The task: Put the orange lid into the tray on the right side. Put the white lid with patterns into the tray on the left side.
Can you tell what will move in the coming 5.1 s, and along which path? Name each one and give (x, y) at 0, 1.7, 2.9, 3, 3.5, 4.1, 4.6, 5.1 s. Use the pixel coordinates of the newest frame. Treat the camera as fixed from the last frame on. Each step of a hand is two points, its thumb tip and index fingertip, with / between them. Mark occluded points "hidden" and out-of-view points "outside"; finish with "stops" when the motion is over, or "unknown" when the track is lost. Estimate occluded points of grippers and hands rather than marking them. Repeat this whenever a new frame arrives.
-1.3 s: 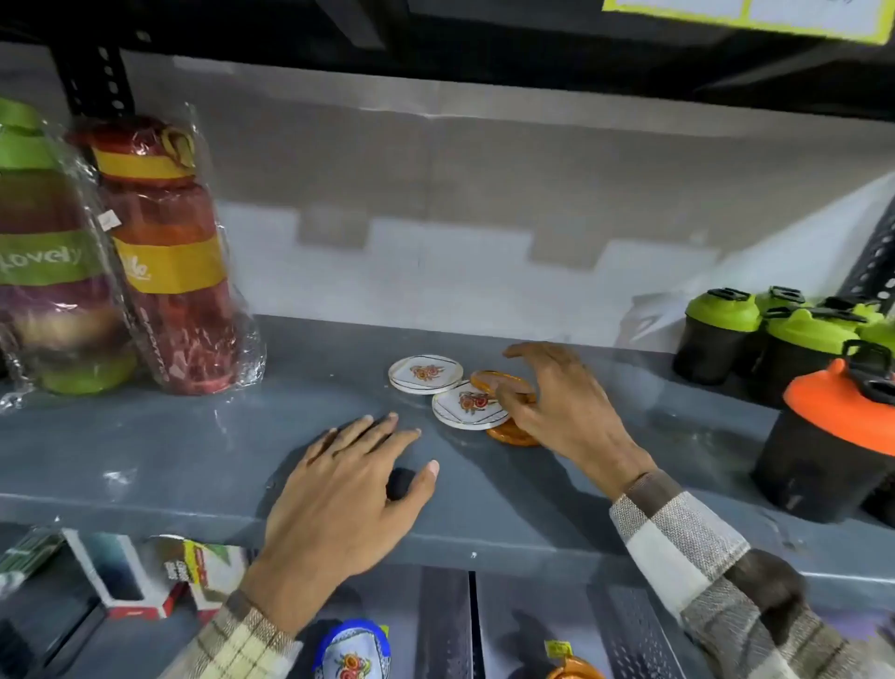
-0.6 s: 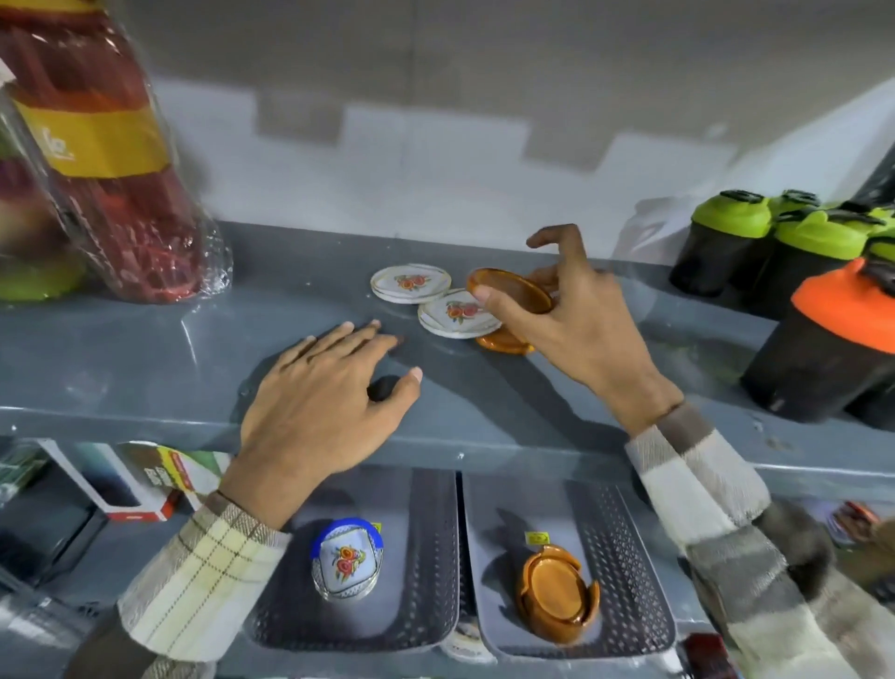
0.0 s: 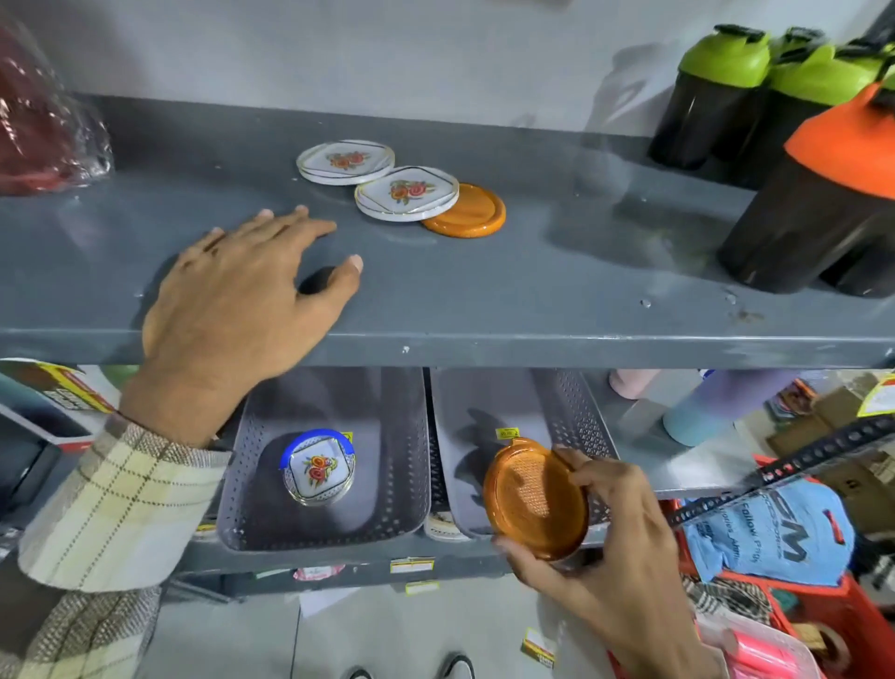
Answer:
orange round lid: (536, 500) hidden (529, 471) stops
white floral lid: (345, 161) (345, 161) (292, 347) (317, 399) (463, 496) (341, 479) (314, 480) (312, 480)
left hand: (350, 258)/(326, 217) (260, 219)/(243, 187) (235, 253)/(250, 215) (238, 251)/(253, 211) (211, 228)/(233, 199) (220, 246)/(235, 200) stops
right hand: (502, 542)/(561, 473) (369, 248)/(399, 181) (237, 462)/(307, 253) (271, 526)/(344, 336) (430, 540)/(482, 463) (314, 531)/(348, 449) (297, 521)/(320, 448) (299, 525)/(313, 431)

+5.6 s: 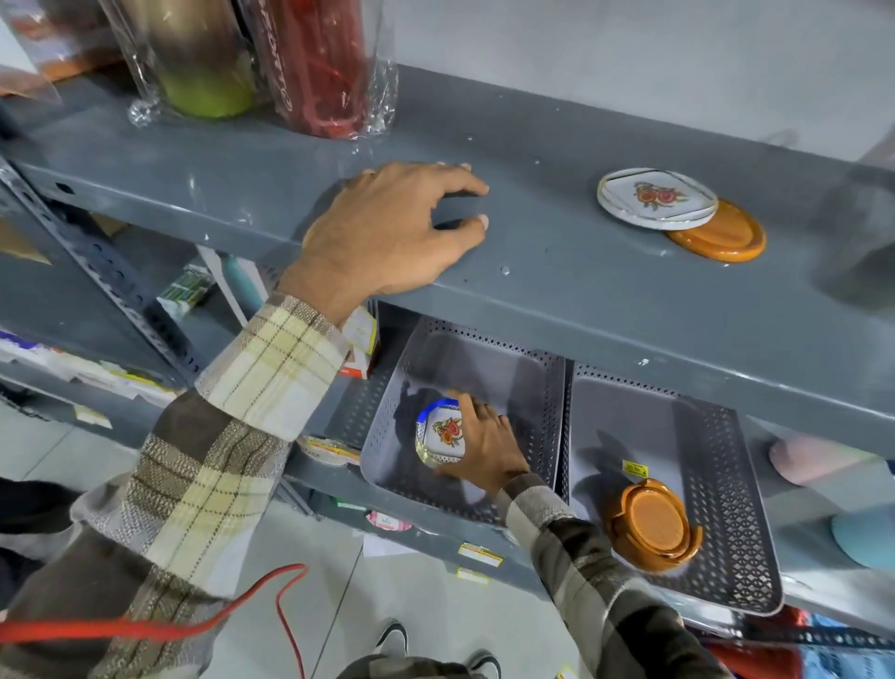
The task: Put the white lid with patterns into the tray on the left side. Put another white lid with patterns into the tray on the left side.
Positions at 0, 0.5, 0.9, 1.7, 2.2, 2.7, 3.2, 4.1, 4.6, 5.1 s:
white floral lid: (446, 433) (473, 435) (473, 435) (473, 435) hidden hidden hidden hidden hidden hidden
white floral lid: (657, 197) (657, 197) (657, 197) (654, 187) (490, 407) (448, 454) (440, 454) (443, 449) stops
right hand: (431, 473)/(451, 394) (478, 458)/(492, 374) (695, 171)/(749, 86) (608, 212)/(693, 121) (456, 500)/(520, 376) (432, 496)/(465, 433) (425, 491)/(449, 416) (428, 485)/(447, 413) (433, 481)/(443, 423) (432, 480)/(441, 423)

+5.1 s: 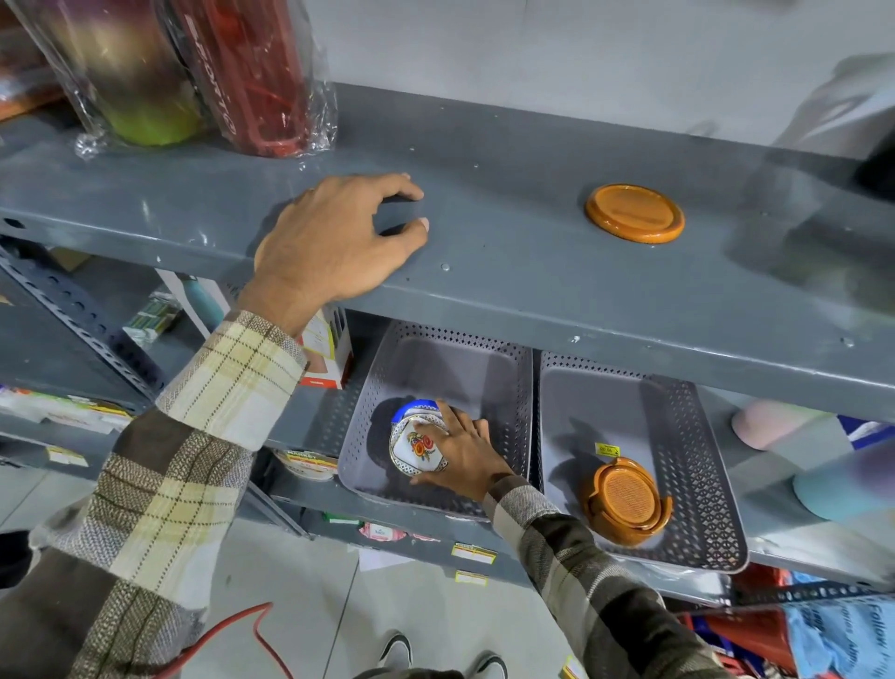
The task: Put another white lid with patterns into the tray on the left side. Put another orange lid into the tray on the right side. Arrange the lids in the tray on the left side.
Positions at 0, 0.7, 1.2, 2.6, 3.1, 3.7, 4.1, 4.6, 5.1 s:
orange round lid: (635, 213) (635, 213) (635, 213) (658, 495) (638, 496) stops
left hand: (426, 217)/(425, 182) (435, 223)/(437, 190) (419, 206)/(428, 180) (406, 222)/(412, 188) (402, 231)/(404, 196) (396, 236)/(397, 198) (387, 234)/(385, 195) (412, 203)/(407, 189) (432, 404)/(428, 388)
right hand: (411, 481)/(416, 425) (446, 440)/(423, 375) (645, 177)/(689, 96) (629, 523)/(672, 479) (613, 517)/(656, 479) (610, 513)/(652, 480) (610, 508)/(651, 477) (596, 511)/(640, 472) (505, 455)/(541, 399)

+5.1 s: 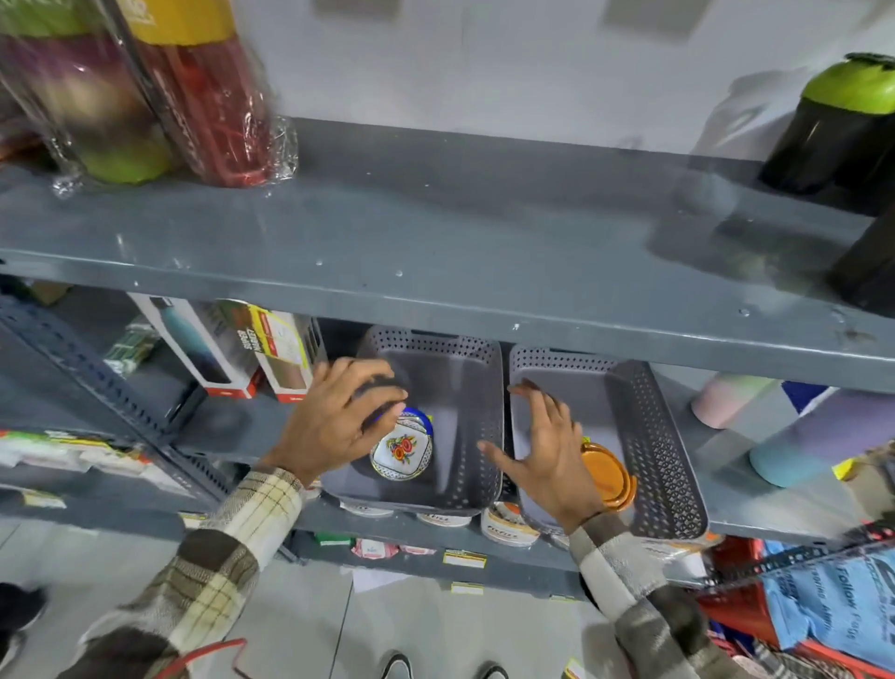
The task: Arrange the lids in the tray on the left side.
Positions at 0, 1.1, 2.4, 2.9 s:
white floral lid: (401, 449) (399, 436) (411, 432) (411, 432)
left hand: (402, 399)/(398, 385) (397, 471)/(394, 411) (395, 477)/(394, 483) (412, 481)/(412, 482)
right hand: (476, 444)/(506, 390) (396, 467)/(409, 409) (589, 508)/(643, 533) (588, 507)/(645, 509)

